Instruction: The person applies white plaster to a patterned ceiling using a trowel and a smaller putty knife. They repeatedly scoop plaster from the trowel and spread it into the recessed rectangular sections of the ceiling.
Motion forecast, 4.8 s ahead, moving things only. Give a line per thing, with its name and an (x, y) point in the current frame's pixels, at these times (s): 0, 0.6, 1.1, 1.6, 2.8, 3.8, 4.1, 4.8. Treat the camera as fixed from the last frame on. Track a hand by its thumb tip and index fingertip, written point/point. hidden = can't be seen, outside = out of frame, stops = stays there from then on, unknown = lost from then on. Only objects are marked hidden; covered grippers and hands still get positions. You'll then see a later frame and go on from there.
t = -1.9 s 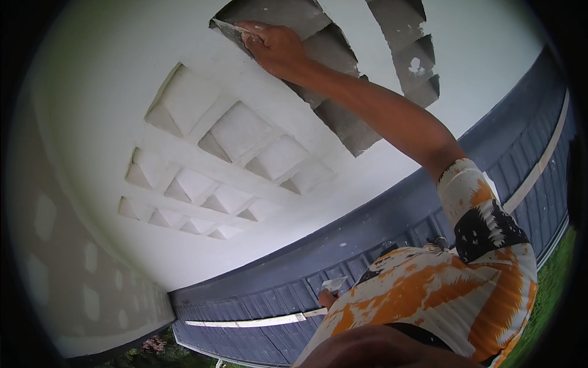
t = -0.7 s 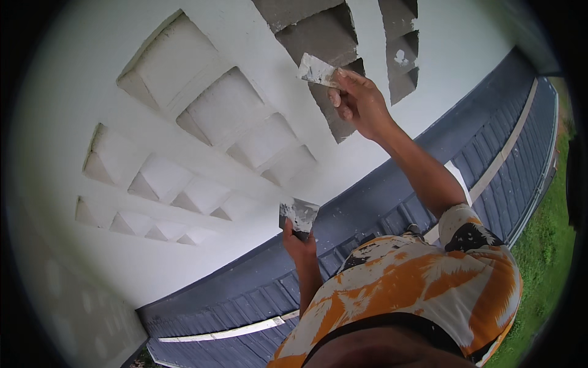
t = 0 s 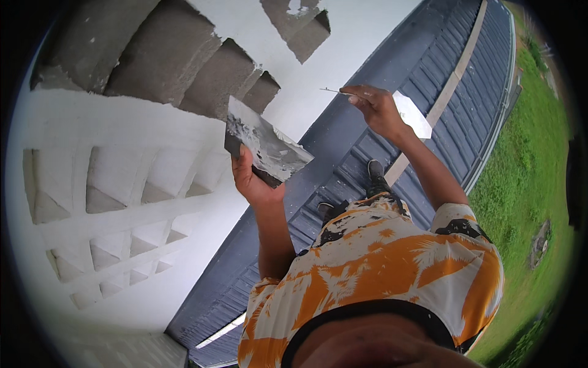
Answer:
wide steel plaster scraper with black grip: (263, 145) (334, 194) (335, 171) (340, 137) (331, 151) (335, 150) (337, 149) (349, 142)
small narrow putty knife: (336, 91) (395, 144) (387, 133) stops
wide steel plaster scraper with black grip: hidden (402, 139) (402, 139) (402, 139) (404, 141) (401, 131) (400, 127) (393, 125)
left hand: (241, 150)/(241, 132) (328, 193)/(326, 190) (331, 167)/(329, 167) (335, 135)/(336, 133) (325, 150)/(325, 145) (329, 149)/(329, 144) (331, 148)/(331, 144) (343, 140)/(343, 136)
right hand: (350, 100)/(346, 91) (393, 156)/(391, 157) (387, 142)/(386, 143) (390, 144)/(388, 146) (406, 140)/(411, 142) (405, 133)/(402, 129) (404, 129)/(402, 126) (399, 122)/(398, 120)

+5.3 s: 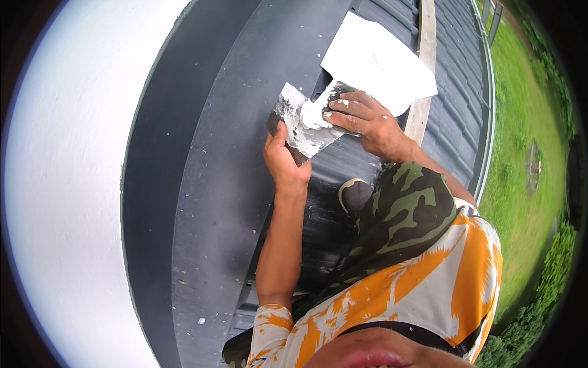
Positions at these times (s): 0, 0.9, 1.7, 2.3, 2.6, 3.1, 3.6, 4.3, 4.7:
wide steel plaster scraper with black grip: (303, 124) (283, 134) (278, 173) (294, 138) (292, 132) (272, 152) (268, 171) (255, 180) (258, 179)
wide steel plaster scraper with black grip: (336, 103) (370, 85) (380, 63) (368, 73) (331, 116) (388, 65) (399, 75) (406, 67) (403, 84)
left hand: (281, 122)/(285, 109) (261, 135)/(259, 123) (257, 175)/(257, 161) (274, 137)/(274, 128) (275, 131)/(280, 119) (251, 151)/(256, 135) (248, 171)/(254, 156) (234, 182)/(241, 165) (237, 180)/(244, 163)
right hand: (353, 124)/(328, 116) (379, 71)/(374, 72) (375, 54)/(376, 51) (374, 73)/(367, 67) (343, 133)/(321, 127) (389, 54)/(390, 52) (397, 64)/(400, 62) (409, 67)/(405, 61) (407, 85)/(399, 79)

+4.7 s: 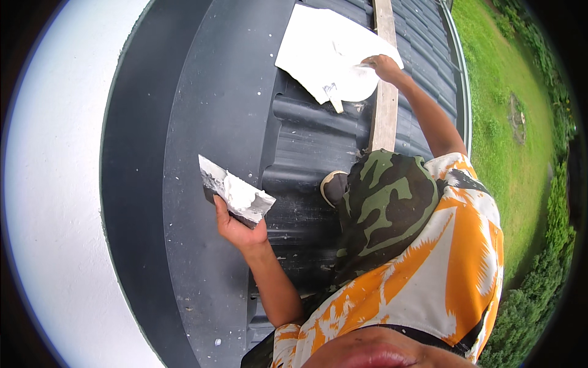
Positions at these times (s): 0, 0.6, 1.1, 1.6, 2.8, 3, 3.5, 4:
wide steel plaster scraper with black grip: (234, 193) (231, 195) (235, 194) (245, 192) (254, 163) (230, 170) (225, 166) (236, 168)
wide steel plaster scraper with black grip: (366, 64) (363, 42) (357, 65) (366, 61) (261, 118) (266, 126) (269, 121) (266, 133)
left hand: (213, 199)/(217, 180) (212, 201)/(216, 183) (215, 199)/(220, 181) (224, 198)/(229, 179) (232, 168)/(235, 152) (213, 179)/(214, 161) (206, 177)/(204, 158) (217, 179)/(215, 161)
right hand: (370, 65)/(362, 61) (372, 46)/(360, 40) (367, 68)/(355, 60) (372, 63)/(369, 58) (288, 126)/(256, 139) (293, 129)/(271, 125) (278, 116)/(266, 109) (295, 139)/(262, 149)

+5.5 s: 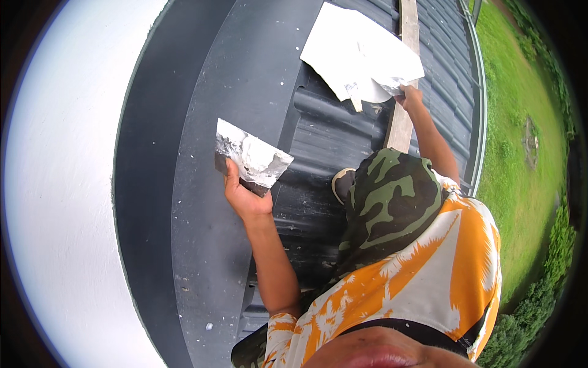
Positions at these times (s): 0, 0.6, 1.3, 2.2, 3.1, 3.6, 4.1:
wide steel plaster scraper with black grip: (250, 158) (256, 155) (258, 151) (248, 159) (259, 138) (224, 163) (238, 163)
wide steel plaster scraper with black grip: (391, 86) (392, 61) (286, 124) (284, 114) (300, 121) (396, 85) (396, 95)
left hand: (228, 159)/(233, 144) (231, 158)/(235, 142) (240, 152)/(240, 142) (228, 166)/(233, 151) (234, 142)/(237, 129) (208, 167)/(212, 153) (216, 169)/(222, 154)
right hand: (401, 85)/(404, 84) (399, 59)/(401, 51) (312, 136)/(295, 147) (313, 116)/(287, 121) (319, 123)/(307, 115) (400, 81)/(402, 81) (356, 105)/(376, 103)

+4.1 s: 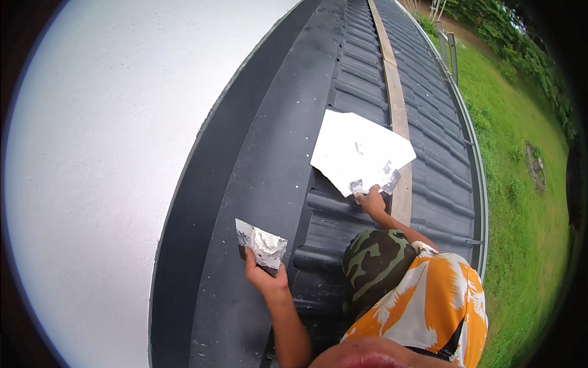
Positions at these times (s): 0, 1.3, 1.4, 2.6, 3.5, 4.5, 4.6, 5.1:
wide steel plaster scraper with black grip: (261, 247) (136, 340) (130, 349) hidden hidden hidden hidden hidden
left hand: (243, 250)/(248, 239) (120, 341)/(136, 326) (112, 346)/(127, 331) unknown

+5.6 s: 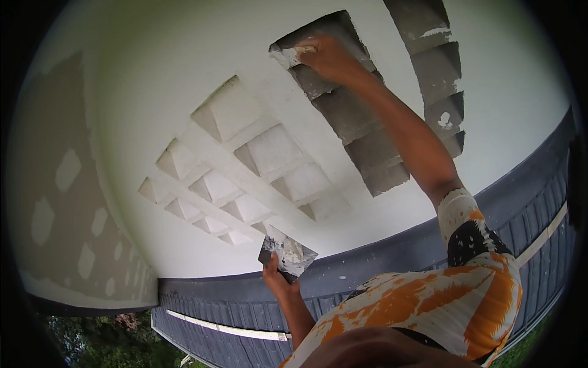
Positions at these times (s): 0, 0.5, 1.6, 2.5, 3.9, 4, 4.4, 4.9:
right hand: (299, 52)/(298, 51) (294, 55)/(292, 49) (305, 64)/(298, 56) (306, 63)/(299, 54) (310, 71)/(304, 64) (307, 64)/(301, 56) (304, 68)/(296, 62) (299, 63)/(293, 55)

